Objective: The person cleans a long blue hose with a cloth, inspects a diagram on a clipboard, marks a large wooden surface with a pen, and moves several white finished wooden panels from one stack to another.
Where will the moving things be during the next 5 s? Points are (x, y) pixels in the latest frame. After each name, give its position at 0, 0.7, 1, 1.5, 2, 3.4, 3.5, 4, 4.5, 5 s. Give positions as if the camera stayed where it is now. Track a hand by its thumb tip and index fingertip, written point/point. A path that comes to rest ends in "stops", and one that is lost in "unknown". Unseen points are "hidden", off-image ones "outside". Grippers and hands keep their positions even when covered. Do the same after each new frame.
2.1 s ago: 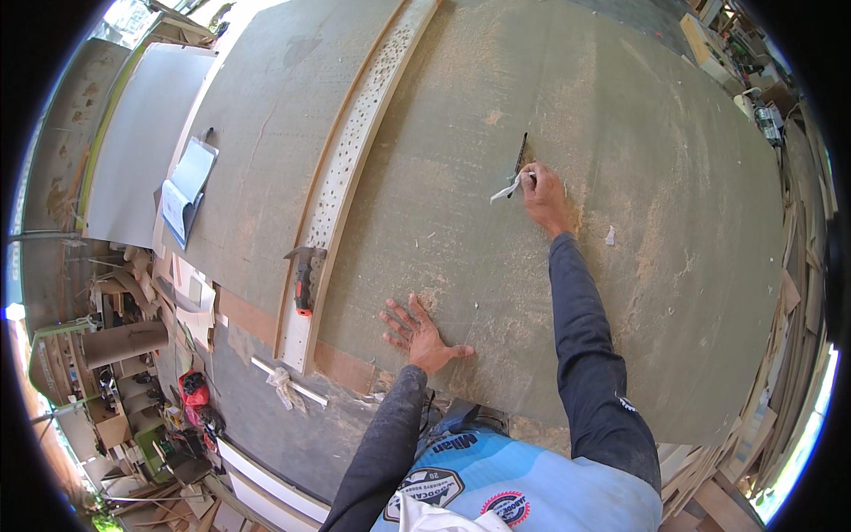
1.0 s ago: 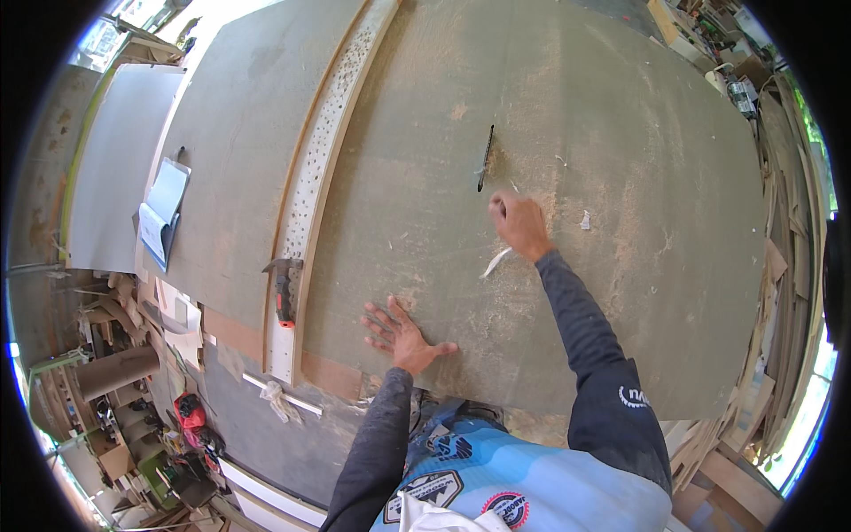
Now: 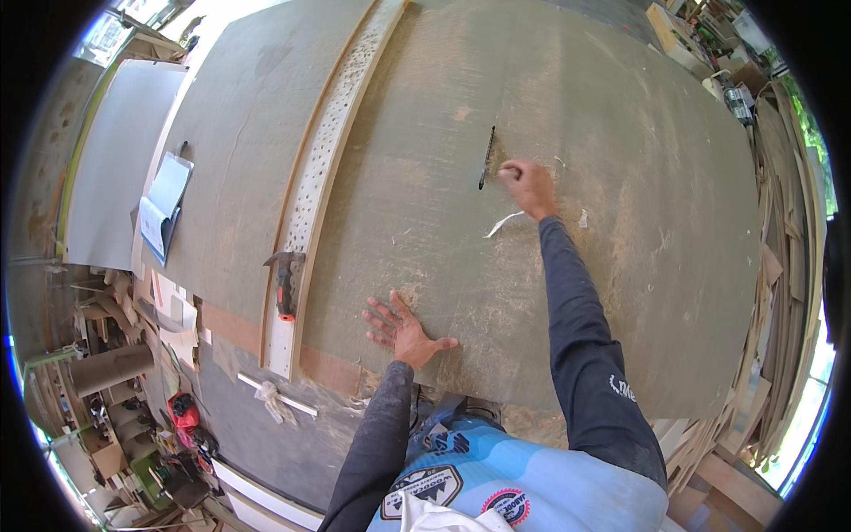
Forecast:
white plastic scrap strip: (503, 222) (480, 227) (503, 194) (480, 247) (497, 255) (486, 264) (486, 254) (495, 234) (483, 216) (514, 357)
right hand: (505, 171)/(507, 168) (480, 167)/(482, 169) (500, 146)/(514, 154) (486, 170)/(490, 177) (512, 201)/(516, 213) (502, 197)/(508, 199) (491, 190)/(497, 187) (517, 169)/(518, 166) (505, 213)/(507, 195) (526, 357)/(522, 346)

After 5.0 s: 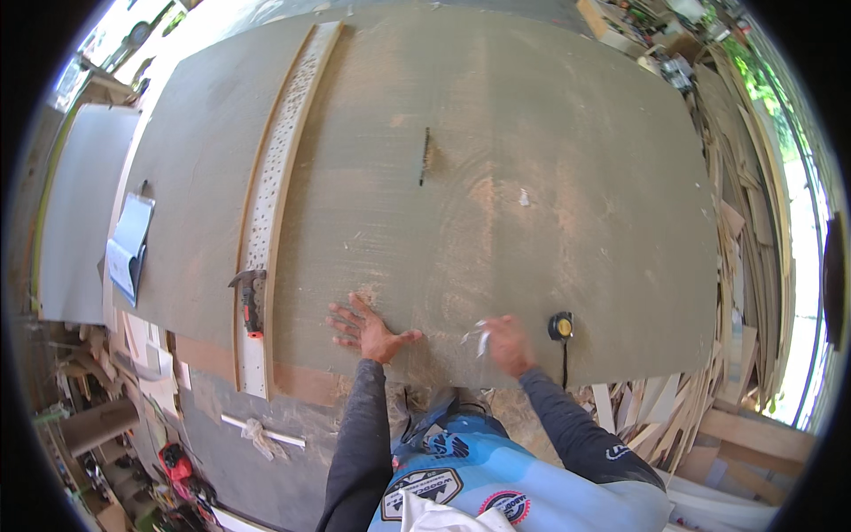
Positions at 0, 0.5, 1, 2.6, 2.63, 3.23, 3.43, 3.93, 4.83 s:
left hand: (419, 333)/(347, 300) (411, 344)/(386, 317) (394, 462)/(389, 459) (462, 430)/(456, 427) (462, 429)/(456, 426) (469, 420)/(463, 417) (469, 420)/(463, 418) (479, 409)/(469, 405) (486, 409)/(474, 404)
right hand: (495, 339)/(488, 328) (615, 398)/(614, 399) (671, 341)/(665, 339) (677, 347)/(660, 356) stops

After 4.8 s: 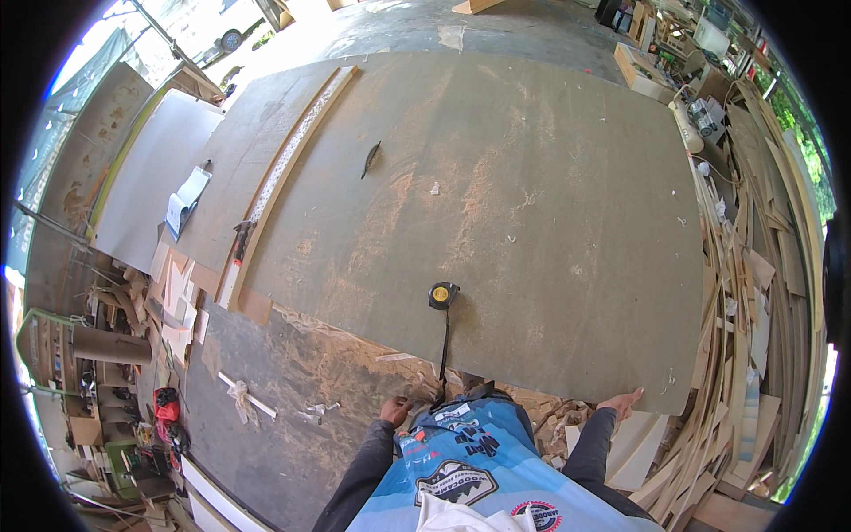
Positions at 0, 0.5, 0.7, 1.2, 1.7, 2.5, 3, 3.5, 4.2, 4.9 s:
black and yellow tape measure: (441, 295) (441, 295) (441, 295) (441, 295) (433, 297) (211, 246) (236, 231) (212, 242) stops
left hand: (410, 405)/(405, 400) (412, 404)/(407, 399) (410, 406)/(404, 401) (380, 415)/(378, 412) (359, 461)/(362, 462) (261, 427)/(263, 427) (224, 424)/(228, 421) (186, 392)/(188, 387) (179, 359)/(182, 359) (152, 292)/(156, 290)
right hand: (644, 386)/(624, 405) (640, 387)/(630, 414) (634, 373)/(648, 390) (452, 312)/(461, 276) (433, 298)/(453, 281) (215, 253)/(222, 232) (240, 238)/(242, 217) (209, 334)/(213, 329) (179, 301)/(184, 296) (177, 280)/(184, 277)

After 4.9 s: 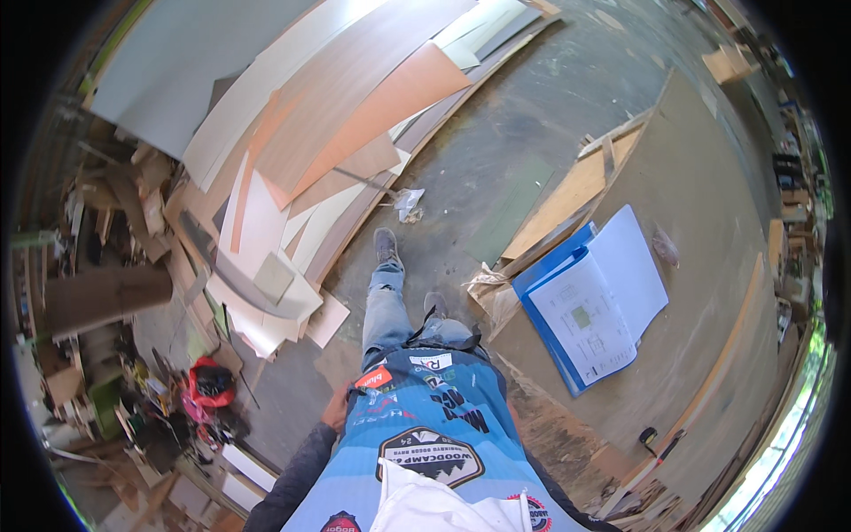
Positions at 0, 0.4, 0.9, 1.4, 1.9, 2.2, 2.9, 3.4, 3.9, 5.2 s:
left hand: (369, 402)/(365, 382) (333, 334)/(341, 322) (309, 255)/(322, 250) (337, 191)/(350, 192) (410, 129)/(418, 135) (428, 107)/(436, 116) (459, 36)/(465, 44) (538, 10)/(539, 15) (578, 4)/(576, 7) (618, 5)/(614, 7)
right hand: (488, 410)/(491, 394) (463, 391)/(470, 378) (441, 340)/(445, 331) (459, 294)/(467, 287) (539, 242)/(537, 233) (541, 233)/(541, 230) (568, 50)/(565, 56) (595, 39)/(597, 49) (637, 32)/(631, 32) (703, 105)/(697, 104)

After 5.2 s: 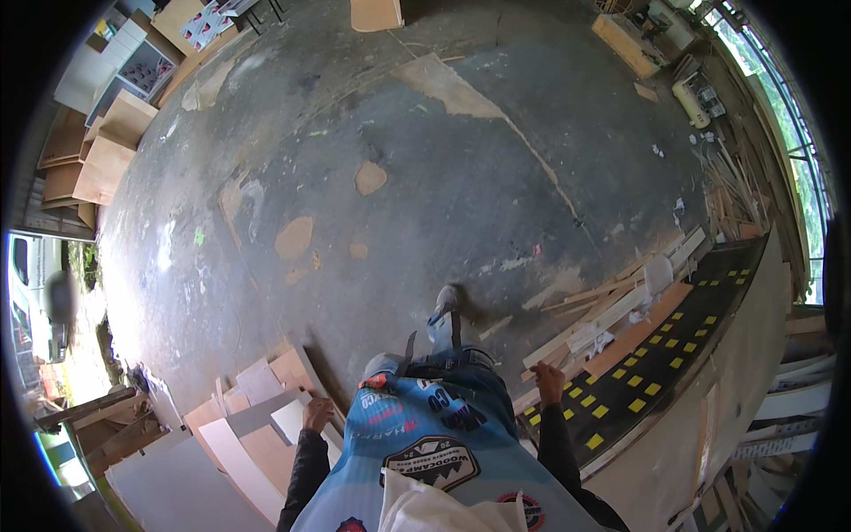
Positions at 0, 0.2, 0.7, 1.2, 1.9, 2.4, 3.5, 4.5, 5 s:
left hand: (329, 401)/(330, 401) (335, 352)/(337, 355) (428, 150)/(433, 149) (437, 56)/(441, 58) outside outside outside outside outside
right hand: (541, 359)/(533, 367) (550, 307)/(548, 315) (495, 171)/(492, 171) (507, 67)/(510, 71) (532, 4)/(537, 10) outside outside outside outside

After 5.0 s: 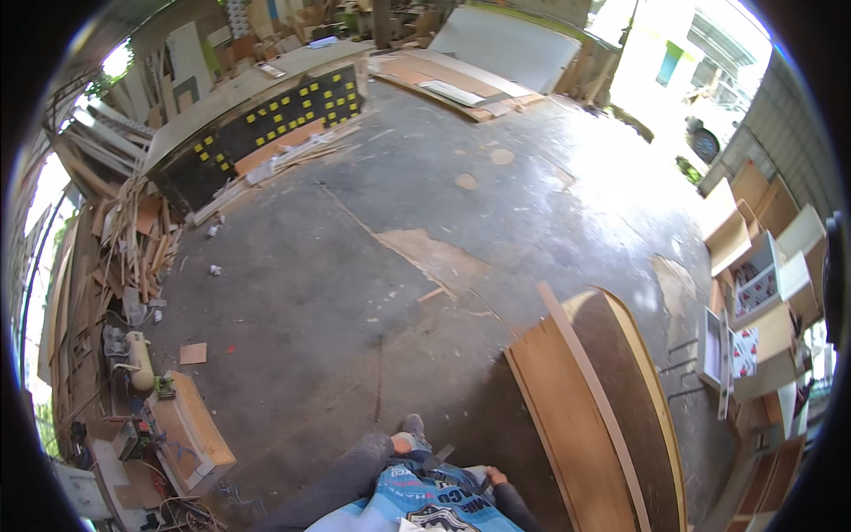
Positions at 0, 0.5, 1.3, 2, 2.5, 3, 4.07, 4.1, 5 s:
black pen: hidden hidden hidden hidden hidden (357, 64) (352, 40) (352, 40) (330, 58)
left hand: (414, 458)/(413, 450) (388, 398)/(393, 399) (347, 228)/(351, 231) (341, 156)/(345, 158) (350, 118)/(352, 120) (355, 63)/(354, 64) (354, 40)/(354, 41) (354, 40)/(354, 41) (340, 58)/(335, 60)
right hand: (482, 467)/(481, 469) (478, 375)/(480, 376) (430, 198)/(430, 210) (429, 148)/(429, 152) (398, 93)/(398, 97) (428, 104)/(427, 106) (402, 58)/(403, 60) (401, 58)/(402, 60) (366, 62)/(368, 63)

